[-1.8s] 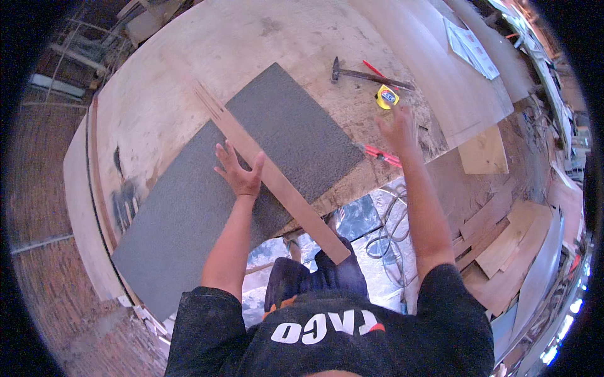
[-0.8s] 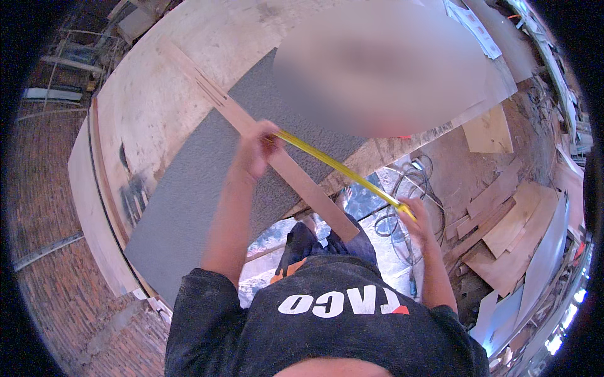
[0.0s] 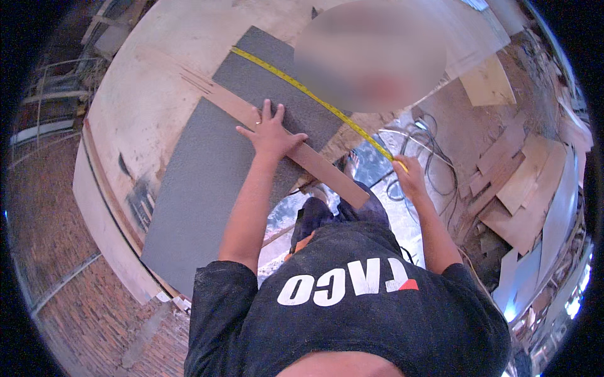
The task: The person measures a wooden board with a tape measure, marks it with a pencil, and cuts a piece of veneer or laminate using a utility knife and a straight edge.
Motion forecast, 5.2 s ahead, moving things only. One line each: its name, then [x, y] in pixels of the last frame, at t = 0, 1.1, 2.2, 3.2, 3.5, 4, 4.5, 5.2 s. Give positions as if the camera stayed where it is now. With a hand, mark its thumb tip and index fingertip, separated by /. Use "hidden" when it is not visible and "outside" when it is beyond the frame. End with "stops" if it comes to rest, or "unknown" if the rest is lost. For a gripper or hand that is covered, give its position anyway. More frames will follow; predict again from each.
yellow tape measure: [403, 166] [384, 60] [392, 61] stops
red utility knife: [388, 79] [388, 79] [388, 79] [333, 118] [315, 124] [282, 134] [278, 134] [315, 156]
left hand: [304, 139]/[280, 106] [274, 133]/[232, 118] [281, 123]/[234, 108] unknown
right hand: [394, 164]/[396, 159] [368, 76]/[370, 58] [340, 194]/[333, 160] [346, 115]/[345, 112] [335, 120]/[331, 116] [311, 145]/[306, 127] [316, 151]/[304, 130] [344, 169]/[330, 148]

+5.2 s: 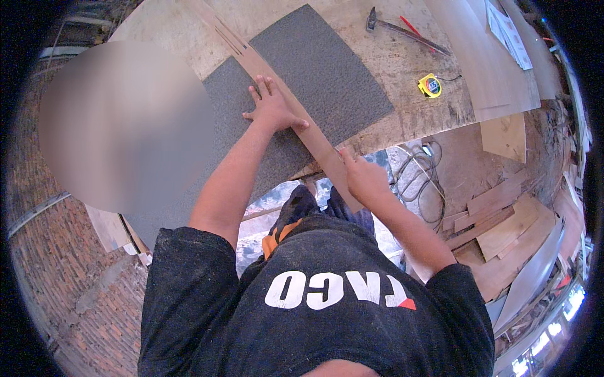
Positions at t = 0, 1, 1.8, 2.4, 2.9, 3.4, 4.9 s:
red utility knife: [341, 154] [332, 142] [388, 79] [390, 82] [394, 86] [394, 87] [433, 87]
small laminate piece with grey and wood-grain sides: hidden hidden [325, 71] [321, 68] [323, 70] [322, 70] [349, 64]
right hand: [353, 172]/[345, 148] [344, 162]/[338, 139] [378, 93]/[390, 86] [384, 99]/[392, 84] [387, 103]/[394, 87] [387, 102]/[395, 91] [411, 98]/[418, 91]

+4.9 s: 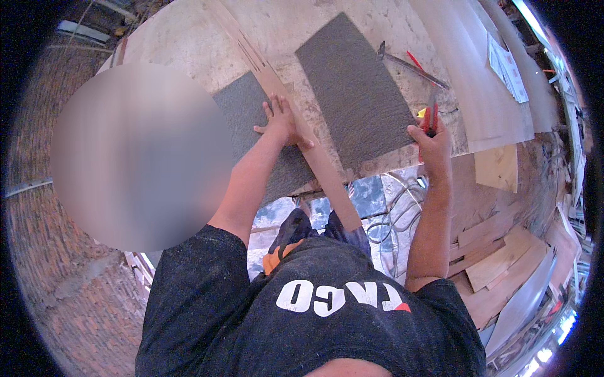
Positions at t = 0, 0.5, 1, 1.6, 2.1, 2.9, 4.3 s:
long wooden straightedge strip: [291, 115] [289, 110] [280, 92] [308, 75] [308, 79] [308, 79] hidden
red utility knife: [430, 117] [389, 159] [357, 194] [373, 135] [376, 109] [546, 169] [438, 349]
large grey laminate sheet: [234, 151] [234, 151] [209, 172] [210, 185] [222, 196] [189, 163] [445, 112]
small laminate piece with grey and wood-grain sides: [357, 92] [384, 65] [384, 65] [384, 65] [387, 62] [509, 110] [461, 328]
left hand: [311, 148]/[280, 98] [278, 180]/[268, 181] [221, 212]/[227, 213] [198, 227]/[201, 226] [162, 251]/[163, 245] [129, 230]/[129, 215] [384, 186]/[381, 187]
right hand: [410, 126]/[417, 120] [383, 168]/[383, 161] [340, 200]/[352, 193] [360, 143]/[371, 138] [384, 117]/[387, 108] [538, 150]/[538, 160] [443, 340]/[440, 342]

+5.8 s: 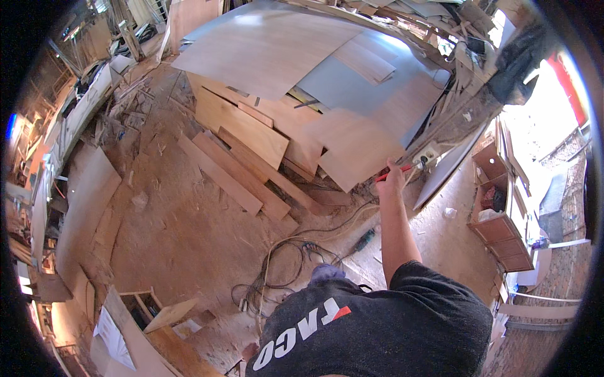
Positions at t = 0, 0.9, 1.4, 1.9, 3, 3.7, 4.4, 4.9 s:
red utility knife: [394, 172] [370, 191] [319, 206] [255, 224] outside outside outside outside
small laminate piece with grey and wood-grain sides: [359, 151] [364, 147] [380, 118] hidden hidden hidden hidden hidden
left hand: [256, 338]/[257, 336] [252, 316]/[251, 315] [269, 317]/[266, 320] [316, 335]/[320, 335] outside/[352, 373] outside outside outside
right hand: [387, 160]/[393, 160] [363, 180]/[365, 187] [344, 171]/[348, 174] [257, 234]/[254, 228] outside outside outside outside

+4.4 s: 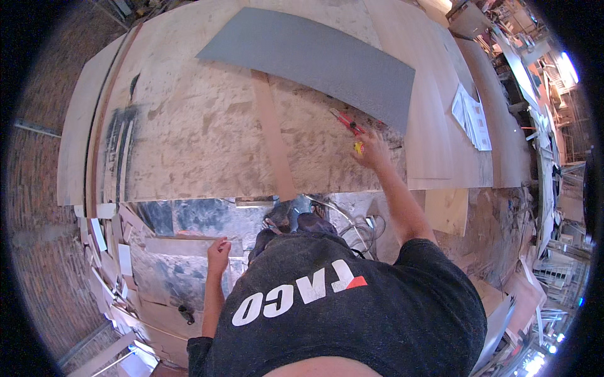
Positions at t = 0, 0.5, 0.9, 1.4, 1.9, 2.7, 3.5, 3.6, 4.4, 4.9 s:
yellow tape measure: [360, 148] [348, 155] [238, 240] [186, 225] [196, 102] [180, 80] stops
left hand: [230, 243]/[227, 238] [259, 246]/[255, 241] [234, 247]/[238, 239] [136, 279]/[137, 277] [119, 242]/[122, 243] [143, 261]/[145, 263] [110, 215]/[120, 223] [109, 210]/[119, 221] [110, 208]/[120, 220] [114, 211]/[126, 225]
right hand: [357, 152]/[360, 134] [339, 166]/[341, 161] [238, 265]/[225, 237] [195, 223]/[195, 219] [194, 105]/[198, 103] [176, 83]/[180, 80] stops

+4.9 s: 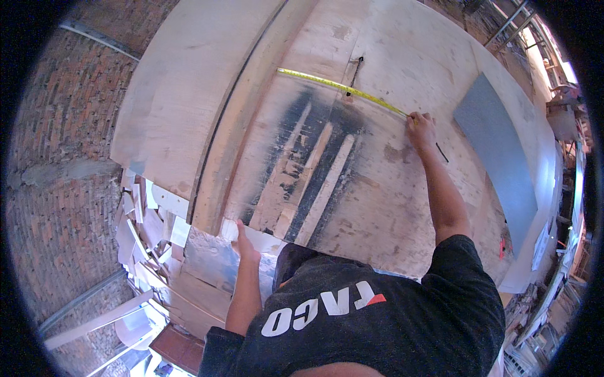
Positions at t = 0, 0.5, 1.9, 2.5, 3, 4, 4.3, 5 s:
left hand: [239, 221]/[240, 232] [243, 240]/[244, 247] [186, 197]/[194, 201] [184, 199]/[193, 202] [184, 198]/[192, 202] [184, 199]/[192, 201] [186, 200]/[192, 201] [175, 211]/[188, 215]
right hand: [409, 117]/[411, 115] [415, 129]/[416, 126] [410, 122]/[412, 121] stops

